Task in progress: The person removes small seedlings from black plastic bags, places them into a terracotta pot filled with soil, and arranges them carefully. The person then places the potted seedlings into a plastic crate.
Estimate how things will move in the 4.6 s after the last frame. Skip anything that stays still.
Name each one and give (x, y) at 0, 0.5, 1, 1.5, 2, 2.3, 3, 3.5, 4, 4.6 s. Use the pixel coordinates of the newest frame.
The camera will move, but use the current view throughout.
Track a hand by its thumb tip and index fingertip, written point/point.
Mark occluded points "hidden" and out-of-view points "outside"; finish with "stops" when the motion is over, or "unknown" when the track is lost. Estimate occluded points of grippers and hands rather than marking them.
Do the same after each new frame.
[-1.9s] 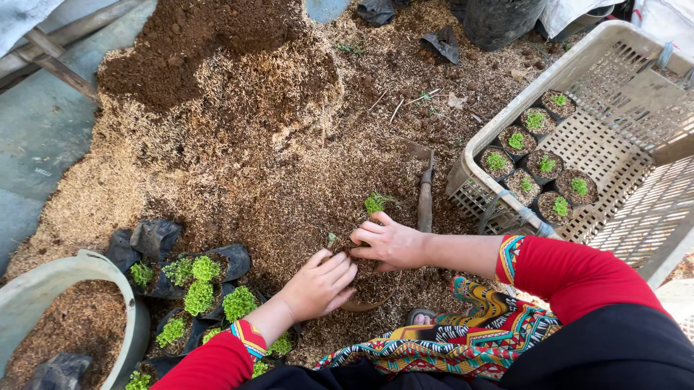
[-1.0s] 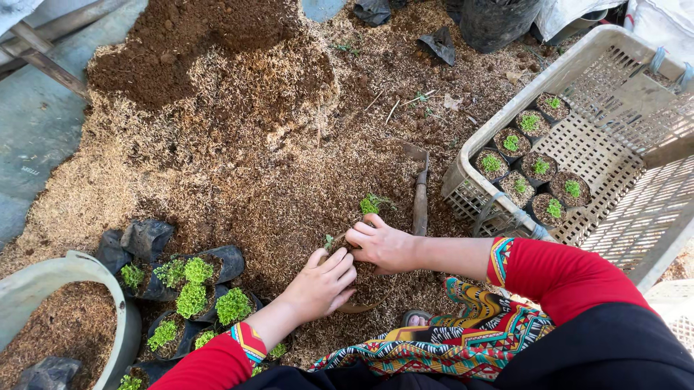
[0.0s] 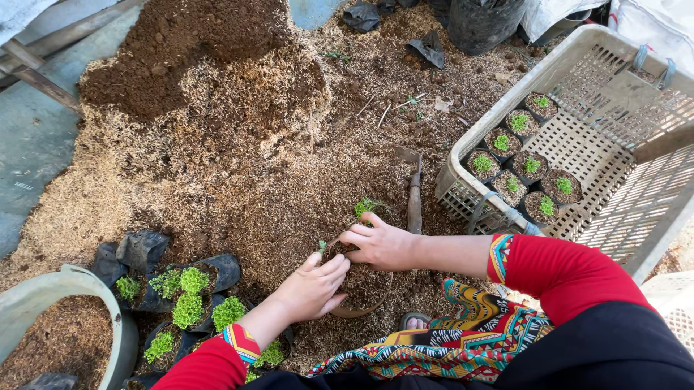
green seedling bunch: (364, 208) (364, 208) (364, 208) (364, 208) (364, 208) (364, 208) (364, 208) (364, 208) (366, 196) (349, 209)
left hand: (344, 298)/(340, 270) (347, 296)/(343, 269) (344, 300)/(346, 276) (340, 300)/(345, 279) (339, 297)/(342, 276) (339, 296)/(345, 272) (318, 301)/(335, 285) (300, 294)/(309, 274) (297, 286)/(306, 271) (353, 209)/(346, 207)
right hand: (370, 265)/(356, 260) (377, 273)/(356, 263) (379, 268)/(361, 268) (371, 266)/(359, 267) (374, 268)/(354, 263) (381, 285)/(354, 268) (380, 209)/(374, 203) (390, 218)/(386, 199) (382, 211)/(387, 203) (355, 213)/(357, 200)

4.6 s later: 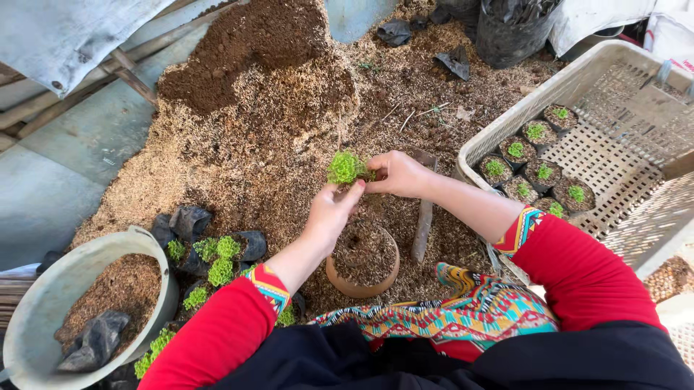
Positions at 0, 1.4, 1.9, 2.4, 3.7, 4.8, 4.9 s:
green seedling bunch: (347, 168) (324, 184) (312, 178) (314, 181) (323, 185) stops
left hand: (361, 187)/(356, 187) (336, 197)/(336, 185) (324, 195)/(323, 186) (325, 197)/(322, 188) (329, 200)/(324, 192) stops
right hand: (363, 191)/(367, 182) (355, 189)/(353, 182) (343, 188)/(336, 183) (340, 194)/(334, 187) (337, 200)/(330, 185) (340, 196)/(333, 181) (339, 195)/(333, 180)

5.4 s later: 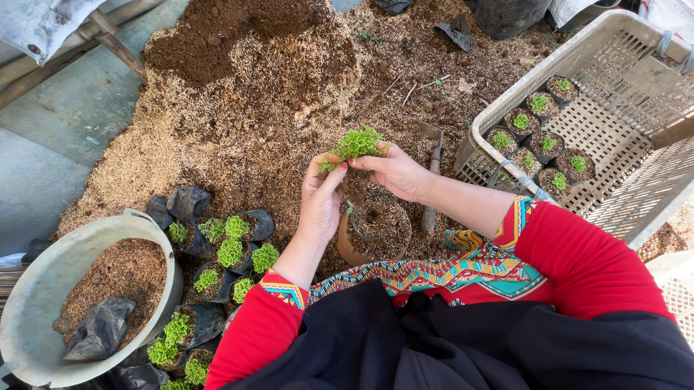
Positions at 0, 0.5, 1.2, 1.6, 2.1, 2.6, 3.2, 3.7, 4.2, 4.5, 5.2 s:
green seedling bunch: (358, 144) (360, 140) (367, 139) (363, 142) (372, 138) (390, 126) (393, 134) (356, 150) (353, 155) (348, 155) (345, 153)
small green seedling clump: hidden hidden hidden hidden hidden (373, 127) (342, 174) stops
left hand: (341, 170)/(335, 161) (347, 169)/(341, 160) (345, 166)/(344, 158) (349, 167)/(345, 160) (338, 166)/(335, 163) (327, 165)/(324, 157) (338, 167)/(337, 159) (344, 168)/(344, 157) stops
right hand: (357, 163)/(352, 150) (357, 160)/(350, 149) (363, 156)/(357, 142) (360, 159)/(354, 148) (359, 156)/(355, 146) (379, 143)/(380, 127) (387, 146)/(381, 146) (360, 165)/(354, 155) stops

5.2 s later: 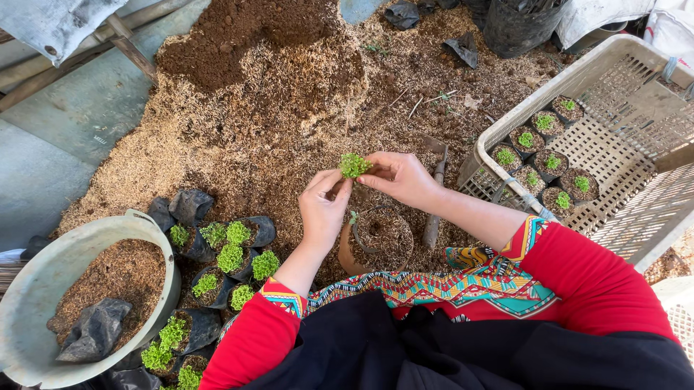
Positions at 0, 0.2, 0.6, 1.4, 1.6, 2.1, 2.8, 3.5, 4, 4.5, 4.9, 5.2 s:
green seedling bunch: (354, 166) (355, 171) (355, 171) (356, 178) (356, 179) (358, 187) (353, 187) (363, 208) (361, 210) stops
left hand: (350, 183)/(348, 169) (351, 185)/(350, 169) (355, 187)/(354, 170) (354, 191)/(353, 171) (356, 193)/(355, 176) (358, 198)/(359, 183) (355, 193)/(356, 184) (369, 214)/(366, 204) (365, 217)/(364, 207) stops
right hand: (364, 180)/(358, 171) (366, 180)/(361, 166) (365, 180)/(364, 165) (368, 183)/(363, 170) (369, 183)/(364, 170) (371, 190)/(365, 180) (382, 189)/(366, 180) (406, 253)/(373, 236) (406, 252)/(374, 239) (393, 241)/(374, 240) (405, 246)/(379, 237) (409, 241)/(385, 225)

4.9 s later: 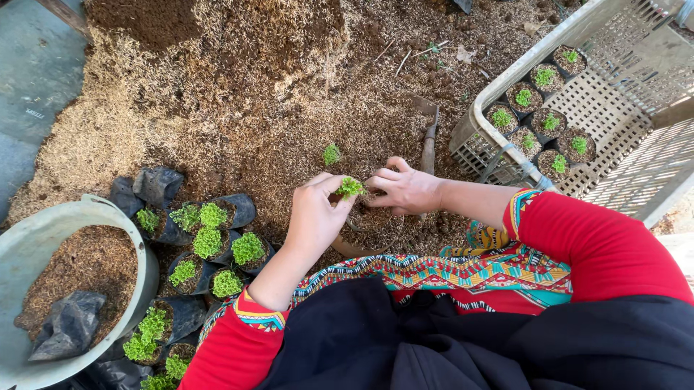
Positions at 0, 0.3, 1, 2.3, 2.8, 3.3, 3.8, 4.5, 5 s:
green seedling bunch: (350, 187) (351, 188) (359, 195) (367, 196) stops
left hand: (355, 195)/(354, 182) (355, 195)/(355, 183) (362, 204)/(364, 192) (363, 205)/(361, 199) (364, 204)/(361, 198) (363, 202)/(360, 198) (364, 202)/(363, 197) (359, 205)/(362, 199) (361, 210)/(366, 195)
right hand: (397, 214)/(369, 206) (402, 210)/(375, 194) (397, 213)/(373, 198) (388, 223)/(388, 204) (386, 224)/(378, 197) (388, 219)/(372, 192) (385, 208)/(371, 180) (380, 208)/(364, 187) (410, 176)/(406, 175)

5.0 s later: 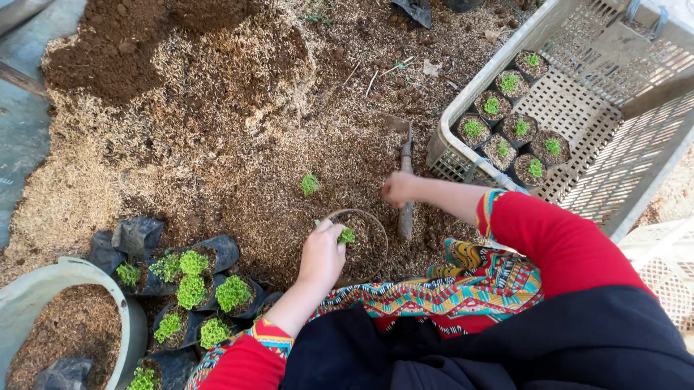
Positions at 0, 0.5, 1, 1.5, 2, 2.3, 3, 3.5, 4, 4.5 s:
left hand: (340, 246)/(344, 230) (352, 249)/(350, 238) (350, 253)/(350, 241) (348, 261)/(352, 241) (353, 264)/(352, 245) (355, 265)/(354, 247) (345, 243)/(341, 235) (350, 258)/(337, 231) (340, 263)/(327, 232) (338, 258)/(334, 233)
right hand: (390, 199)/(386, 197) (372, 187)/(357, 163) (360, 213)/(357, 191) (367, 207)/(359, 201) (355, 230)/(334, 224) (341, 247)/(321, 250) (363, 253)/(356, 246) (361, 238)/(340, 224) (357, 257)/(338, 226) (358, 253)/(339, 231)

